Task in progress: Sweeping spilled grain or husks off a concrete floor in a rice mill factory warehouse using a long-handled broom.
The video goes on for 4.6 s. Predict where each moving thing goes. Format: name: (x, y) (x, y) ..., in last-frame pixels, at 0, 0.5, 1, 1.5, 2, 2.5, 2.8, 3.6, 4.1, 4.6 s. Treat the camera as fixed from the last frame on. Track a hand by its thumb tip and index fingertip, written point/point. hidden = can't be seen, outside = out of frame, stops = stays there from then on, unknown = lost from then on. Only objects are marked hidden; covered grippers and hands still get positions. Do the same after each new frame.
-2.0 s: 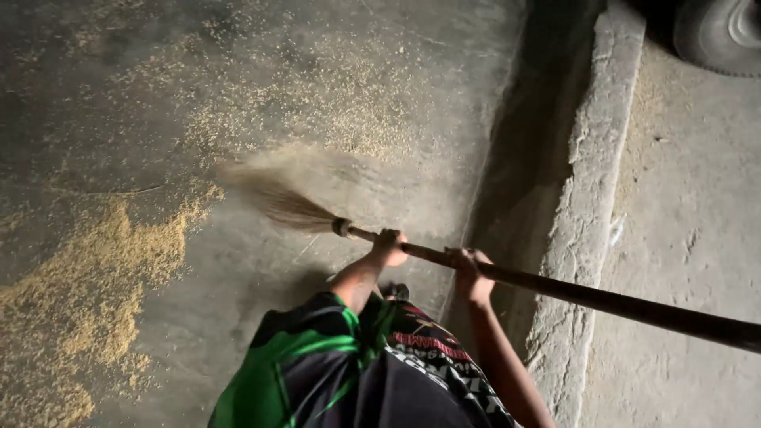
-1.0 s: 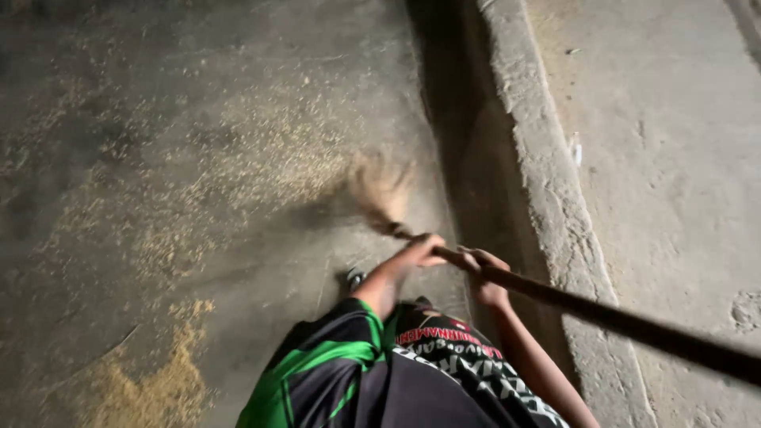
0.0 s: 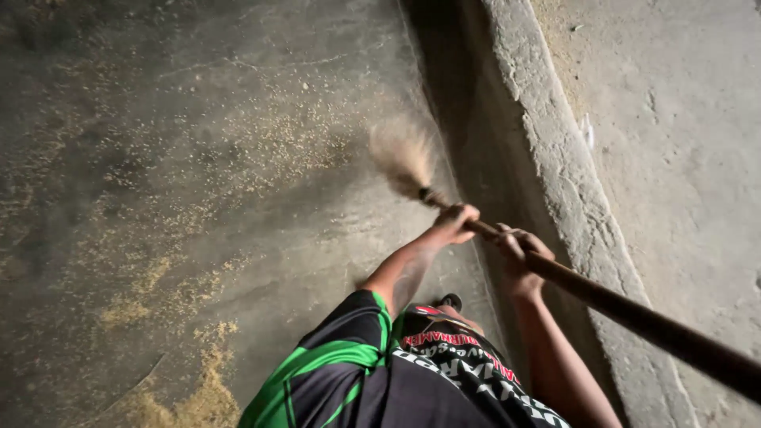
long-handled straw broom: (485, 229) (410, 243) (539, 188) (452, 150) (495, 79) (439, 89) (388, 78) (373, 58) (363, 33) outside
left hand: (476, 230)/(473, 222) (393, 243)/(391, 245) (530, 202)/(525, 192) (453, 165)/(448, 165) (489, 99)/(480, 100) (443, 112)/(442, 107) (385, 91)/(380, 97) (379, 78)/(369, 79) (362, 57)/(358, 59) (455, 36)/(452, 26)
right hand: (507, 236)/(501, 242) (446, 233)/(438, 233) (570, 180)/(558, 188) (477, 129)/(475, 136) (541, 51)/(532, 61) (455, 59)/(452, 66) (428, 41)/(424, 49) (373, 32)/(376, 34) outside outside

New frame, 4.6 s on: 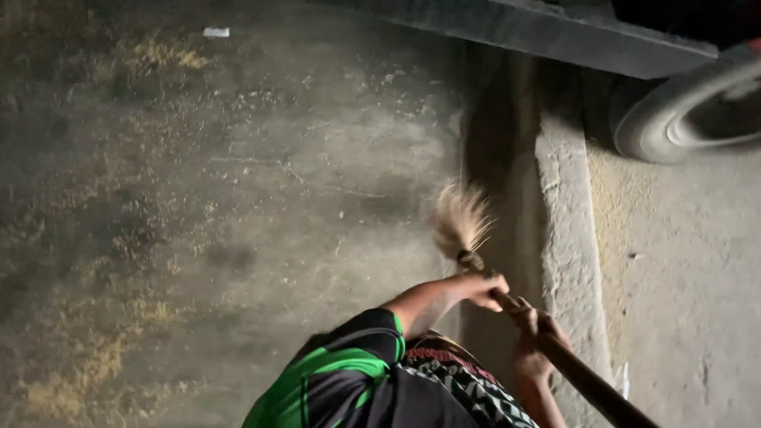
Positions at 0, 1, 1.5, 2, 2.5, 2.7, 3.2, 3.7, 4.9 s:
long-handled straw broom: (507, 302) (473, 219) (307, 204) (417, 188) (390, 155) (320, 147) (244, 135) (204, 215) (159, 345)
left hand: (500, 312)/(501, 298) (470, 236)/(479, 220) (365, 216)/(360, 210) (417, 196)/(411, 196) (394, 175)/(393, 166) (326, 161)/(319, 159) (254, 158)/(247, 162) (217, 226)/(225, 235) (191, 342)/(190, 344)
right hand: (531, 307)/(523, 309) (476, 217)/(474, 219) (331, 187)/(327, 188) (471, 211)/(466, 212) unknown

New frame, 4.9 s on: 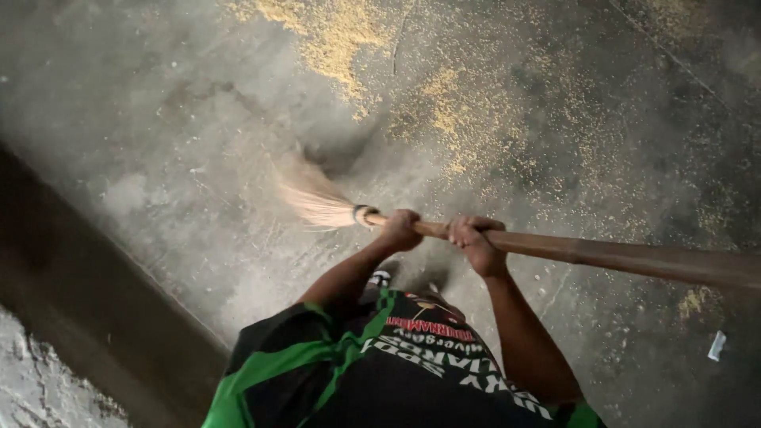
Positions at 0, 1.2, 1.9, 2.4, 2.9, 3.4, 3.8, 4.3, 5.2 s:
long-handled straw broom: (432, 229) (477, 186) (389, 153) (433, 128) (341, 128) (389, 107) (382, 46) (354, 27) (317, 1)
left hand: (418, 232)/(417, 228) (457, 194)/(457, 186) (381, 162)/(378, 157) (436, 141)/(436, 136) (350, 137)/(346, 135) (399, 119)/(397, 116) (394, 76)/(391, 70) (355, 64)/(353, 58) (329, 25)/(324, 24)
right hand: (461, 228)/(468, 243) (514, 184)/(515, 191) (425, 158)/(433, 164) (434, 121)/(434, 121) (339, 118)/(337, 118) (392, 86)/(389, 85) (378, 12)/(385, 22) outside outside

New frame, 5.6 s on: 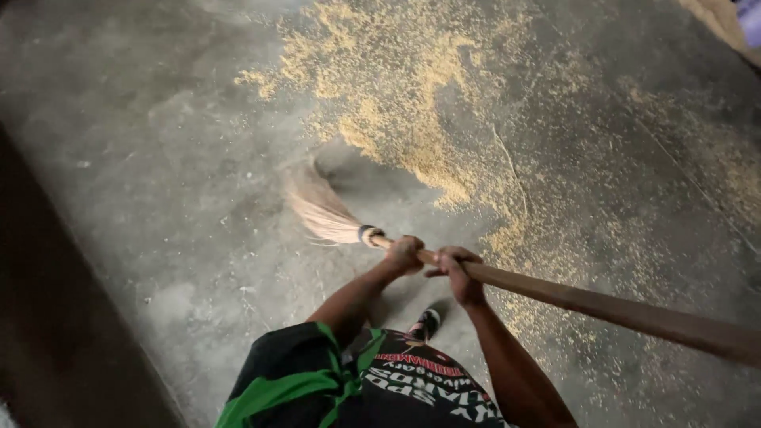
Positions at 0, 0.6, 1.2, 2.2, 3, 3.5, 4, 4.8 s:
long-handled straw broom: (428, 257) (455, 265) (375, 236) (464, 176) (414, 145) (357, 92) (302, 112) (277, 63)
left hand: (419, 259)/(420, 254) (458, 269)/(450, 261) (377, 233)/(371, 229) (472, 192)/(471, 185) (412, 161)/(409, 158) (373, 121)/(365, 117) (304, 137)/(300, 134) (280, 94)/(275, 91)
right hand: (446, 256)/(442, 259) (453, 288)/(458, 293) (384, 257)/(395, 256) (468, 168)/(467, 169) (429, 119)/(428, 129) (346, 58)/(349, 69) (299, 71)/(300, 81) (277, 23)/(285, 29)

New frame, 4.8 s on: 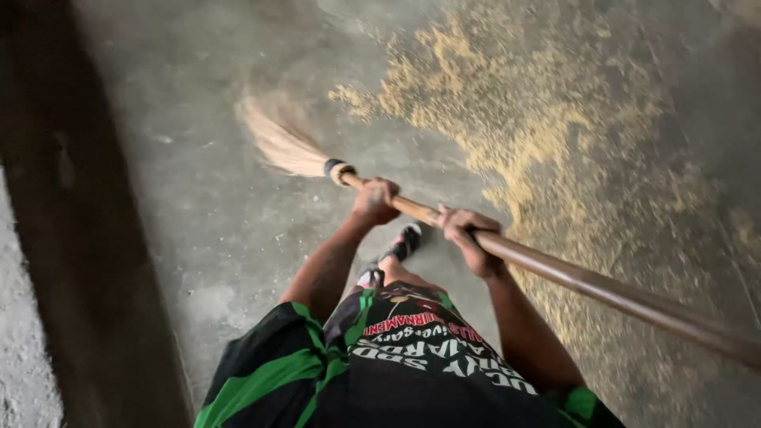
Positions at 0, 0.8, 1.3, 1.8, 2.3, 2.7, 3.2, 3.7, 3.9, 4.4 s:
long-handled straw broom: (415, 210) (554, 175) (395, 115) (449, 116) (429, 68) (369, 75) (453, 90) (386, 49) (364, 44) (463, 68)
left hand: (395, 206)/(392, 202) (537, 187)/(534, 188) (380, 134)/(378, 125) (447, 145)/(442, 137) (424, 94)/(421, 85) (356, 102)/(357, 95) (449, 117)/(453, 111) (375, 70)/(376, 63) (356, 74)/(357, 69) (456, 101)/(456, 95)
right hand: (450, 230)/(454, 236) (581, 168)/(577, 173) (430, 96)/(434, 108) (446, 92)/(444, 90) (444, 47)/(441, 67) (386, 49)/(390, 53) (447, 65)/(444, 67) (400, 20)/(396, 24) (380, 4)/(377, 7) (463, 18)/(459, 19)

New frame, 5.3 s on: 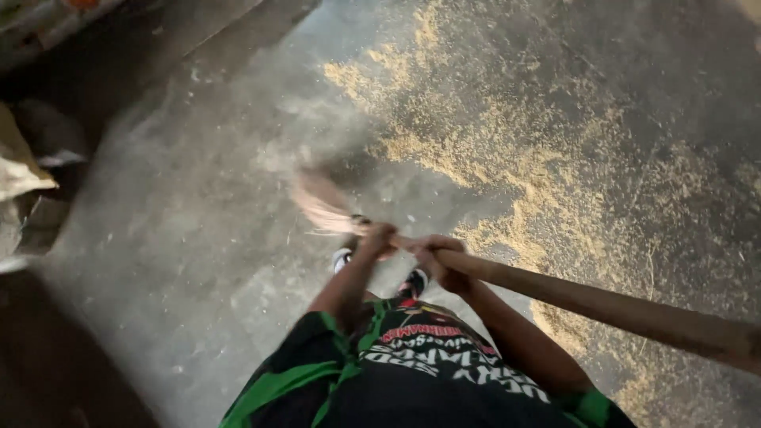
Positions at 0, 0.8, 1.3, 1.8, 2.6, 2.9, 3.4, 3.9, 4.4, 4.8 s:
long-handled straw broom: (404, 244) (349, 202) (423, 212) (312, 175) (445, 134) (378, 120) (374, 117) (407, 79) (273, 78) (350, 96)
left hand: (396, 247)/(394, 238) (349, 215)/(347, 206) (428, 225)/(426, 218) (324, 189)/(315, 180) (446, 152)/(443, 149) (378, 142)/(373, 137) (371, 141)/(370, 140) (420, 111)/(416, 107) (282, 109)/(280, 101) (362, 126)/(361, 126)
right hand: (419, 254)/(416, 256) (360, 194)/(360, 200) (416, 208)/(414, 211) (306, 168)/(298, 163) (443, 112)/(442, 115) (388, 103)/(389, 108) (380, 87)/(378, 98) (385, 48)/(383, 55) (271, 47)/(273, 50) (331, 59)/(328, 63)

